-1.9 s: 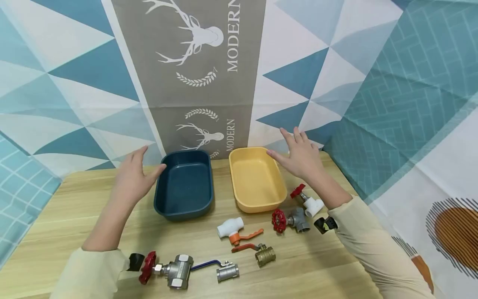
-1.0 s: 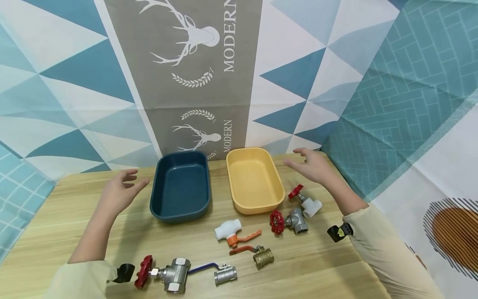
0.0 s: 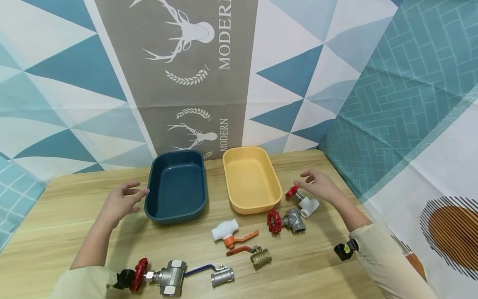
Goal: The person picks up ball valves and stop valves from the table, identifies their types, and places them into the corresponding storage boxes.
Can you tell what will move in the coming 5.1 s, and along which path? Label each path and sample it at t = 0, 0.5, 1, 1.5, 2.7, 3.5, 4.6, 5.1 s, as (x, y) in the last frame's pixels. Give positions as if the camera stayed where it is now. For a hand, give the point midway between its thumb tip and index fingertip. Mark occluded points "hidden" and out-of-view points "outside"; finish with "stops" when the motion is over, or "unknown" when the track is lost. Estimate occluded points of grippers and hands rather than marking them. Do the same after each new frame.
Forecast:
white plastic stop valve with red handwheel: (303, 201) (303, 201) (303, 201) (302, 200) (301, 200) (303, 194) (294, 177) (287, 175)
right hand: (295, 180) (298, 190) (297, 198) (296, 200) (294, 202) (297, 195) (287, 178) (280, 176)

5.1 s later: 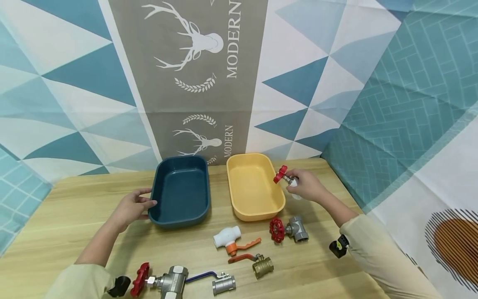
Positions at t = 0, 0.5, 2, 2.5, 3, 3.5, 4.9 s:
white plastic stop valve with red handwheel: (291, 182) (283, 179) (259, 174) (249, 174) (244, 173) (237, 172) (221, 172)
right hand: (283, 183) (275, 182) (251, 177) (241, 177) (236, 175) (229, 175) (212, 175)

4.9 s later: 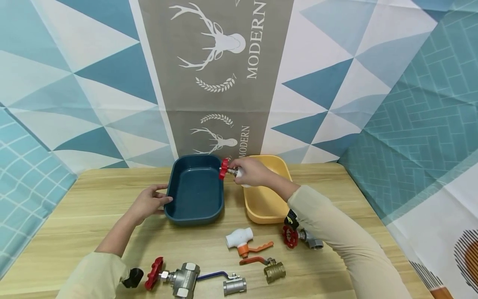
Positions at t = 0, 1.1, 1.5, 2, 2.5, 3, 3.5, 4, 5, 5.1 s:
white plastic stop valve with red handwheel: (236, 173) (224, 172) (218, 171) (212, 171) (206, 172) (204, 174) stops
right hand: (228, 175) (216, 175) (210, 173) (203, 174) (197, 175) (194, 177) stops

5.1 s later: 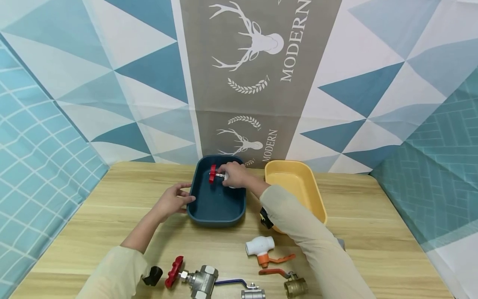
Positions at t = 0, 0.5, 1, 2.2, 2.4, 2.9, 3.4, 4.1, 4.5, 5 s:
right hand: (215, 179) (214, 179) (214, 178) (212, 176) (212, 176) (212, 176) (213, 176) (212, 174) (212, 171) (213, 169)

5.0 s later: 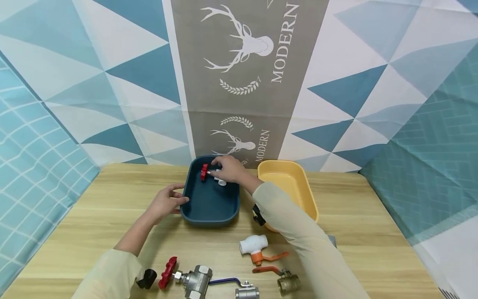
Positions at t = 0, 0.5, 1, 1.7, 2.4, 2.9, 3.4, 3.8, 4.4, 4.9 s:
right hand: (206, 169) (212, 171) (218, 174) (232, 182) (243, 190) (250, 195) (259, 199) (273, 204) (291, 212) (303, 221)

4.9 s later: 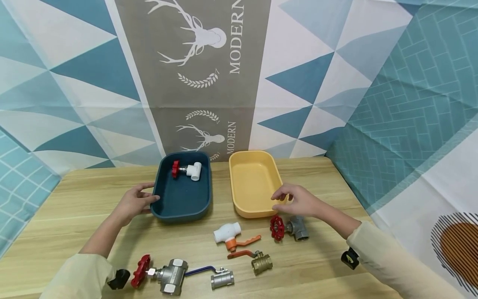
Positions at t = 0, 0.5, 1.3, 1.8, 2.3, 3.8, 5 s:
right hand: (269, 206) (277, 211) (281, 220) (281, 227) (282, 234) (287, 238) (285, 238)

